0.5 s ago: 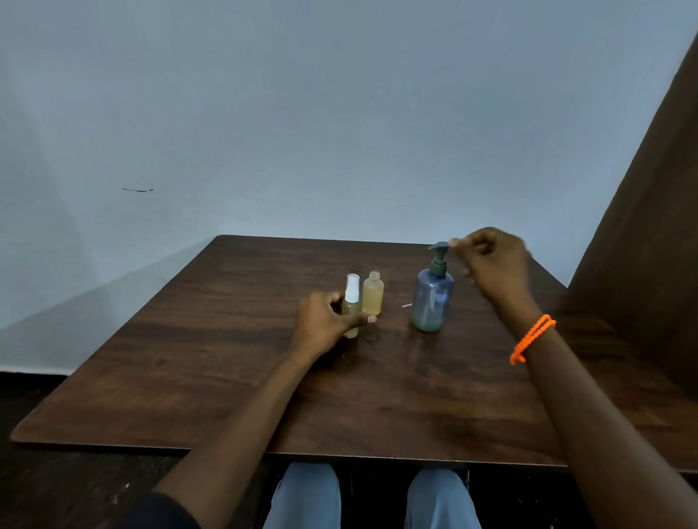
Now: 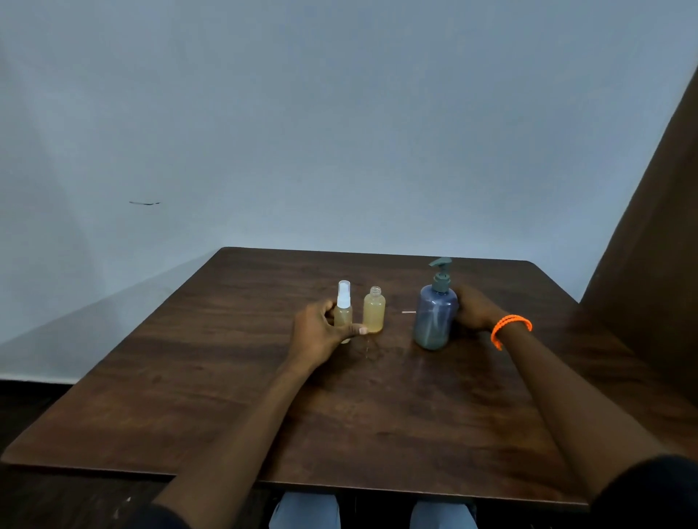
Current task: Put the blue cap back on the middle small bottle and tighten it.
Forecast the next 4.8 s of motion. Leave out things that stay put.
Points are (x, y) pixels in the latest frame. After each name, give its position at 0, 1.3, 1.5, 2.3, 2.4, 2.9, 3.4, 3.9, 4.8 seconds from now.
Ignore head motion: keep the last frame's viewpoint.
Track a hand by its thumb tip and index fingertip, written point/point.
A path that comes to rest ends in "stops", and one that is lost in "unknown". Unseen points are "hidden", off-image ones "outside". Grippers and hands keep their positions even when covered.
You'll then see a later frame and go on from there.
small round yellow bottle: (374, 312) (374, 309) (374, 310) (385, 316) stops
blue spray cap with tube: hidden (378, 255) (376, 281) (386, 294) (384, 293) (389, 296) (390, 297) (394, 298) (389, 291)
left hand: (368, 330)/(341, 325) (390, 318)/(369, 305) (388, 320)/(367, 310) (395, 317)/(382, 327) (396, 318)/(382, 328) (396, 316)/(381, 328) (397, 316)/(381, 328) (403, 318)/(384, 327) (402, 318)/(382, 325)
right hand: (449, 312)/(443, 314) (388, 264)/(374, 260) (390, 287)/(373, 286) (400, 292)/(393, 294) (396, 299)/(386, 294) (378, 301)/(398, 290) (367, 305)/(378, 289) (396, 296)/(394, 290) (387, 303)/(387, 288)

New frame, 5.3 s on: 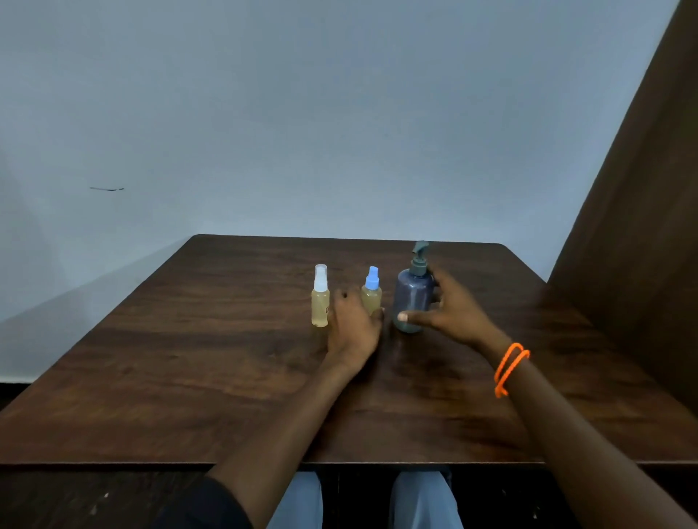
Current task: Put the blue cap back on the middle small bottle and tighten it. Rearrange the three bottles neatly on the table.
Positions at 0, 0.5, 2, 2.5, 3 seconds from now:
small spray bottle with white cap: (321, 297) (321, 297) (323, 294) (330, 252) (327, 243)
small round yellow bottle: (371, 301) (370, 263) (366, 249) stops
blue spray cap with tube: (372, 278) (370, 246) (367, 229) stops
large blue pump bottle: (413, 294) (411, 255) (405, 239) stops
left hand: (380, 307)/(360, 293) (376, 271)/(364, 266) (339, 309)/(320, 302) (341, 267)/(328, 261) (335, 263)/(326, 254)
right hand: (402, 319)/(413, 273) (398, 275)/(415, 250) (384, 294)/(406, 275) (382, 285)/(397, 272) (382, 283)/(395, 274)

